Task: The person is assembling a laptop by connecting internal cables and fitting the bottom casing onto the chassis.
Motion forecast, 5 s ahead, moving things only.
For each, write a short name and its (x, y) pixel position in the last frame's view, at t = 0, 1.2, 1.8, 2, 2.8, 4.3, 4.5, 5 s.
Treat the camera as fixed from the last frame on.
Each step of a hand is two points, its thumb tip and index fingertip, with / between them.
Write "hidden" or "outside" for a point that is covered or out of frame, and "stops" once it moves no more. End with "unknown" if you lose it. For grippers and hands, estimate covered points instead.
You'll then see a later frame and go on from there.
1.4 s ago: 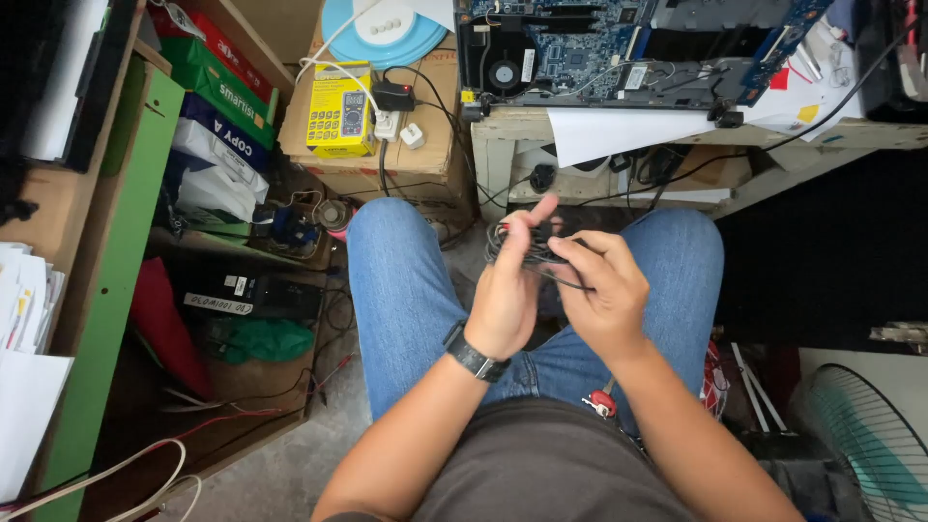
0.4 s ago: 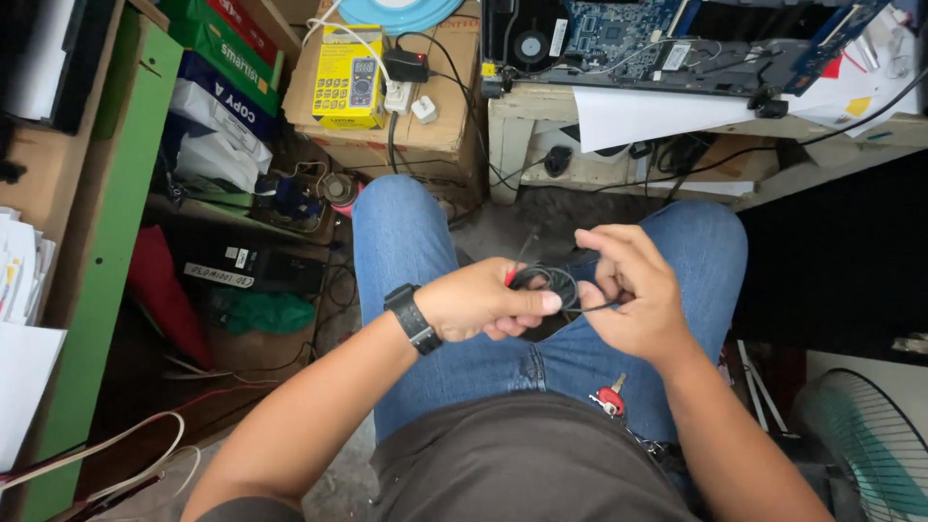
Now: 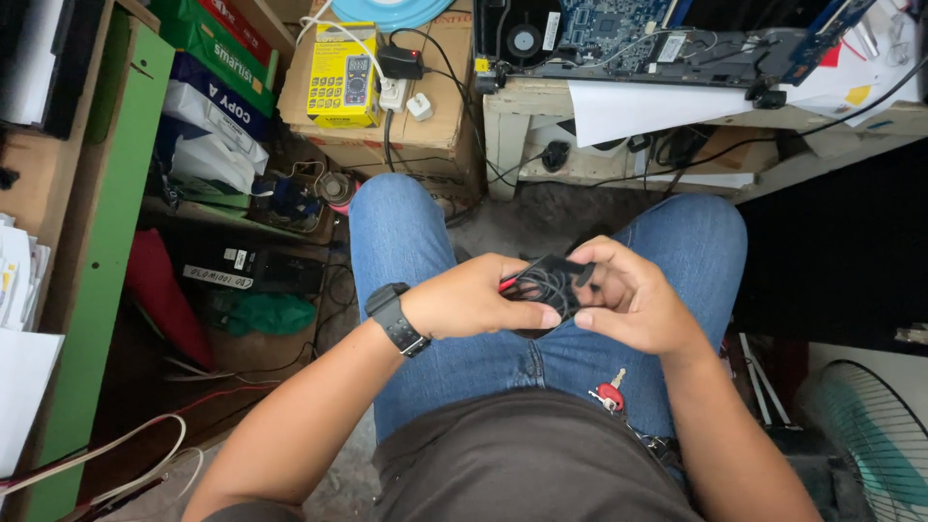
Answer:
black power adapter with coiled cable: (542, 290) (555, 295) (553, 295) (549, 294) (538, 312) (544, 298) (541, 300) (552, 323)
left hand: (560, 314)/(536, 314) (572, 323)/(554, 322) (571, 322)/(536, 315) (564, 311)/(525, 315) (530, 299)/(495, 318) (560, 311)/(534, 289) (565, 319)/(528, 302) (577, 358)/(519, 344)
right hand: (570, 317)/(571, 261) (614, 250)/(595, 242) (589, 251)/(584, 240) (603, 239)/(572, 229) (569, 286)/(568, 275) (530, 296)/(527, 292) (538, 282)/(539, 283) (551, 264)/(560, 288)

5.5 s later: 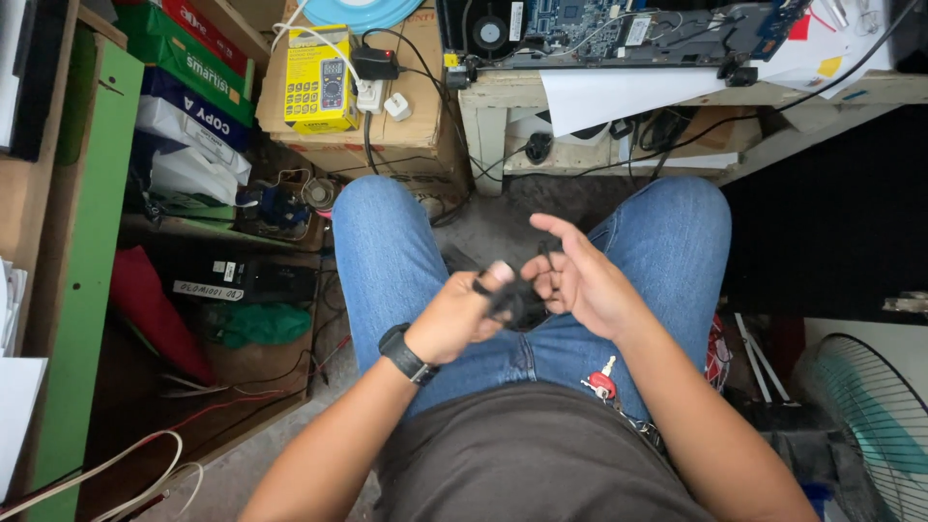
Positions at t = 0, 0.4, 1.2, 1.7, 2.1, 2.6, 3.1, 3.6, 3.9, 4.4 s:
black power adapter with coiled cable: (516, 302) (474, 274) (497, 280) (480, 245) (422, 226) (512, 265) (495, 280) (510, 277) (508, 281) (495, 272)
left hand: (507, 261)/(507, 303) (445, 240)/(482, 279) (523, 240)/(527, 232) (453, 194)/(490, 243) (379, 169)/(420, 185) (543, 288)/(531, 274) (527, 296)/(508, 297) (513, 271)/(510, 257) (499, 277)/(497, 259) (496, 282)/(492, 247)
right hand: (569, 231)/(536, 221) (522, 294)/(517, 283) (525, 272)/(508, 256) (512, 285)/(522, 252) (509, 297)/(491, 283) (543, 247)/(548, 243) (524, 286)/(511, 253) (537, 277)/(532, 251) (540, 270)/(534, 234) (527, 292)/(516, 275)

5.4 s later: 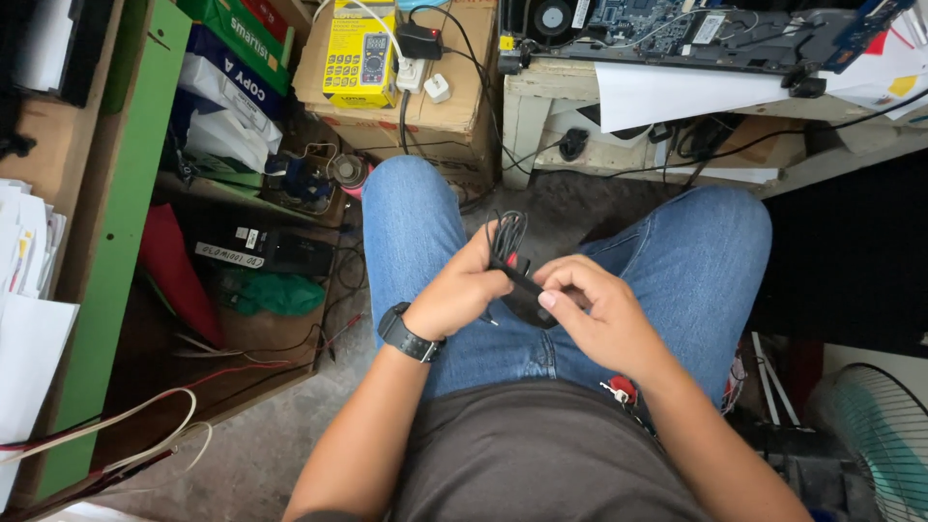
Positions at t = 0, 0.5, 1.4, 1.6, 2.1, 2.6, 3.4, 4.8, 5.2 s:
black power adapter with coiled cable: (513, 270) (501, 253) (511, 252) (496, 243) (496, 245) (488, 267) (510, 312) (445, 257) (401, 249)
left hand: (501, 285)/(519, 228) (510, 253)/(515, 243) (520, 244)/(518, 247) (503, 237)/(503, 242) (507, 233)/(517, 240) (474, 268)/(465, 268) (462, 320)/(494, 295) (432, 260)/(418, 259) (382, 244)/(363, 224)
right hand: (545, 295)/(550, 300) (551, 294)/(543, 281) (541, 290)/(550, 291) (563, 298)/(579, 296) (567, 286)/(575, 254) (505, 303)/(505, 295) (489, 303)/(454, 295) (442, 216)/(441, 206) (417, 230)/(410, 235)

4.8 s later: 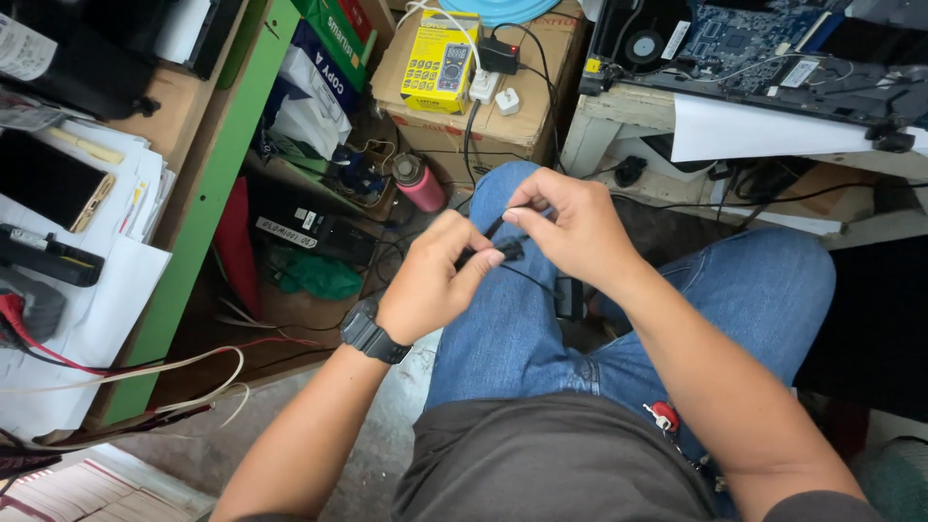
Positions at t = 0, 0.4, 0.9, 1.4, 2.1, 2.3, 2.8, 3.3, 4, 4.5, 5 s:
black power adapter with coiled cable: (510, 254) (469, 241) (464, 253) (458, 269) (481, 242) (494, 234) (484, 199) (505, 208) (506, 200) (531, 209) (621, 256)
left hand: (500, 255)/(486, 251) (449, 234)/(435, 214) (451, 247)/(452, 234) (454, 243)/(459, 255) (477, 273)/(487, 245) (514, 245)/(505, 197) (481, 215)/(500, 185) (481, 194)/(512, 192) (493, 184)/(508, 171) (531, 202)/(522, 193) (593, 275)/(597, 265)
right hand: (512, 215)/(513, 206) (492, 224)/(485, 228) (486, 250)/(484, 252) (467, 274)/(469, 279) (505, 245)/(512, 251) (522, 232)/(531, 235) (530, 215)/(544, 218) (557, 186)/(570, 186) (542, 233)/(542, 201) (583, 234)/(576, 237) (630, 231)/(619, 230)

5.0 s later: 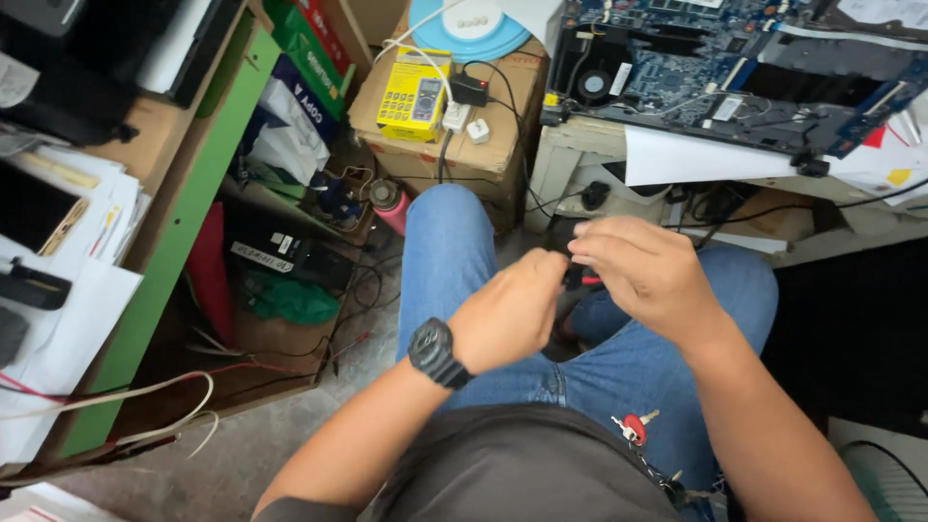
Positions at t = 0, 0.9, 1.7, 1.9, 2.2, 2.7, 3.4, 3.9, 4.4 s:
black power adapter with coiled cable: (577, 273) (620, 312) (561, 252) (568, 246) (577, 250) (556, 254) (621, 277) (555, 292) (384, 268)
left hand: (555, 292)/(558, 282) (585, 316)/(611, 291) (545, 262)/(549, 237) (553, 265)/(555, 236) (560, 277)/(562, 242) (546, 255)/(544, 221) (487, 206)/(501, 197) (541, 292)/(563, 263) (371, 285)/(409, 254)
right hand: (582, 248)/(573, 248) (589, 288)/(579, 288) (571, 267)/(562, 277) (577, 261)/(564, 269) (574, 278)/(565, 277) (580, 261)/(561, 259) (596, 317)/(620, 240) (550, 316)/(540, 263) (473, 301)/(464, 263)

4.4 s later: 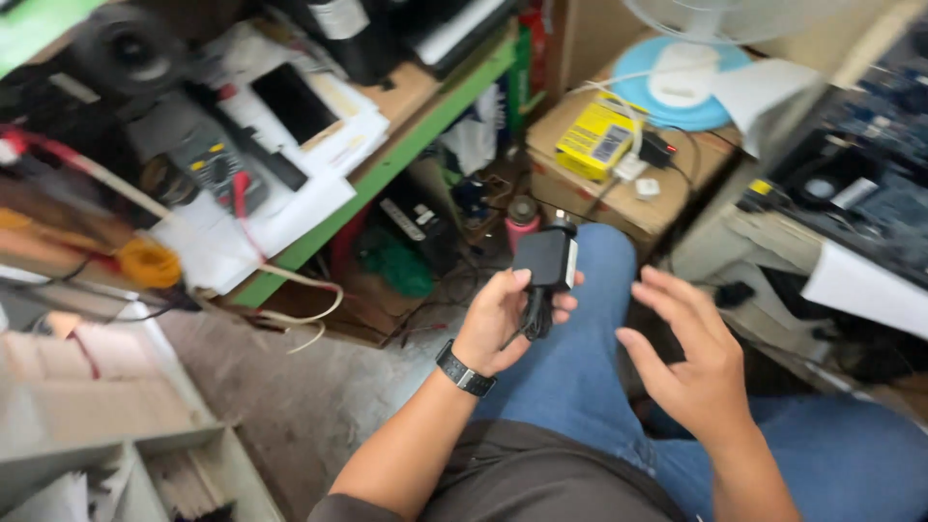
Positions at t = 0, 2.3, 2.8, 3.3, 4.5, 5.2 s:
black power adapter with coiled cable: (544, 267) outside outside hidden hidden hidden
left hand: (530, 276)/(568, 265) outside outside outside outside (706, 264)/(679, 310)
right hand: (625, 328)/(635, 291) outside outside unknown

